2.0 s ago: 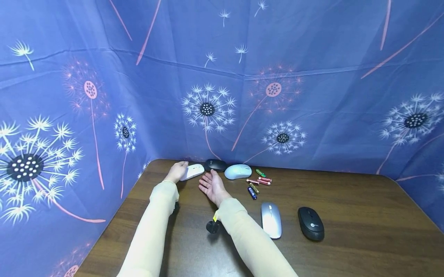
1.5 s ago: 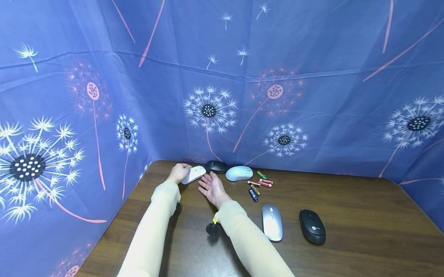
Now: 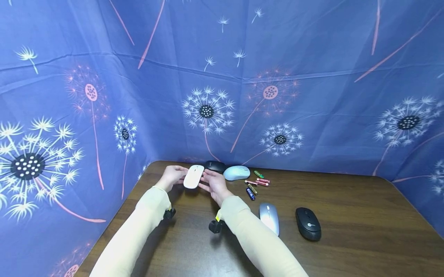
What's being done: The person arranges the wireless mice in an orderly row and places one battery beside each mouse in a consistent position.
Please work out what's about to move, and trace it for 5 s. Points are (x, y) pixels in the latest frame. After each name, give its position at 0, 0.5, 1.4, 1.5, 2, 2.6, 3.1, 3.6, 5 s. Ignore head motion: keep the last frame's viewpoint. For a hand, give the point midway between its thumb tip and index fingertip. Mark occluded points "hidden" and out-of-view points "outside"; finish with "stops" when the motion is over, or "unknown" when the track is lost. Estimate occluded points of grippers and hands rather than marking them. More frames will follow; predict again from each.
white wireless mouse: (194, 176) (200, 172) (211, 182) (212, 184) (218, 202) (222, 225) (223, 242) (224, 251) (221, 253)
left hand: (191, 172) (196, 168) (207, 177) (208, 180) (213, 196) (217, 217) (220, 234) (221, 244) (219, 247)
right hand: (207, 174) (211, 170) (225, 178) (226, 181) (232, 197) (237, 219) (238, 234) (238, 245) (237, 246)

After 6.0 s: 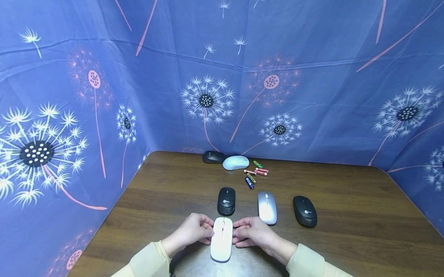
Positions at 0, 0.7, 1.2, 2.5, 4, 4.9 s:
left hand: (219, 234) (215, 213) (215, 186) (212, 156) stops
right hand: (237, 233) (244, 218) (237, 194) (225, 166) (226, 163) (226, 162)

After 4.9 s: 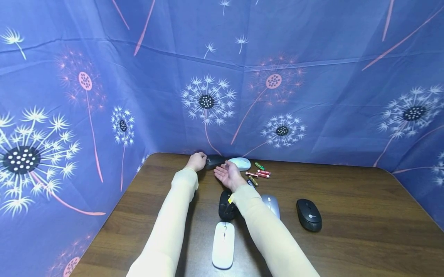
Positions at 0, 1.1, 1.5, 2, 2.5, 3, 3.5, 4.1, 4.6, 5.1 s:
black wireless mouse: (215, 162) (210, 167) (209, 166) (214, 164) (222, 164) (233, 166) (248, 176) (265, 194) (276, 215) (280, 240)
left hand: (209, 157) (207, 165) (207, 164) (212, 164) (219, 163) (229, 166) (243, 176) (259, 194) (269, 215) (273, 238)
right hand: (227, 165) (223, 167) (222, 164) (226, 164) (235, 164) (248, 165) (263, 173) (282, 191) (292, 214) (296, 238)

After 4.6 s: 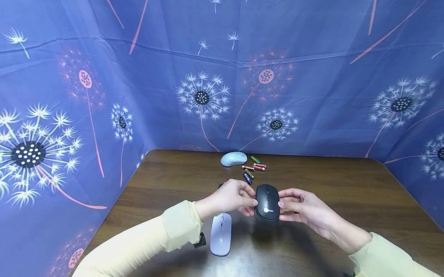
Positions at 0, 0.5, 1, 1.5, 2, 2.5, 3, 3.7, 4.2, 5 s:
black wireless mouse: (267, 202) (272, 226) (271, 237) (270, 239) stops
left hand: (262, 204) (266, 225) (266, 235) (265, 239) (266, 239) (265, 238) (265, 239) (264, 237) (260, 216) (248, 179)
right hand: (283, 202) (287, 224) (284, 233) (283, 236) (284, 238) (283, 237) (283, 238) (285, 235) (286, 215) (268, 183)

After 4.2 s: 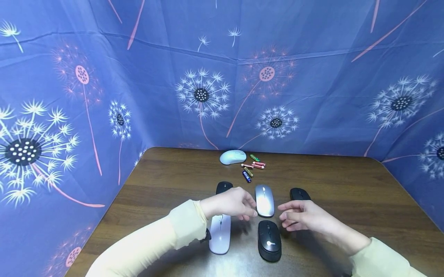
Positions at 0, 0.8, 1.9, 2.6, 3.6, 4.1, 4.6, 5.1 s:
left hand: (260, 215) (248, 178) (231, 149) (230, 150) (229, 154) (228, 157) stops
right hand: (286, 214) (268, 182) (247, 157) (242, 160) (241, 163) (241, 164) (240, 164) (237, 165)

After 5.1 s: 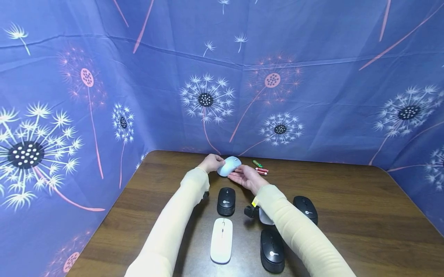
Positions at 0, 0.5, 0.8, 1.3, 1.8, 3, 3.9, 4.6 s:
light blue wireless mouse: (229, 166) (230, 161) (232, 158) (239, 156) (251, 160) (286, 182) (310, 217) (316, 243)
left hand: (230, 163) (229, 158) (231, 156) (239, 155) (251, 158) (282, 181) (306, 220) (314, 248)
right hand: (240, 170) (241, 166) (243, 161) (251, 159) (265, 161) (304, 179) (329, 215) unknown

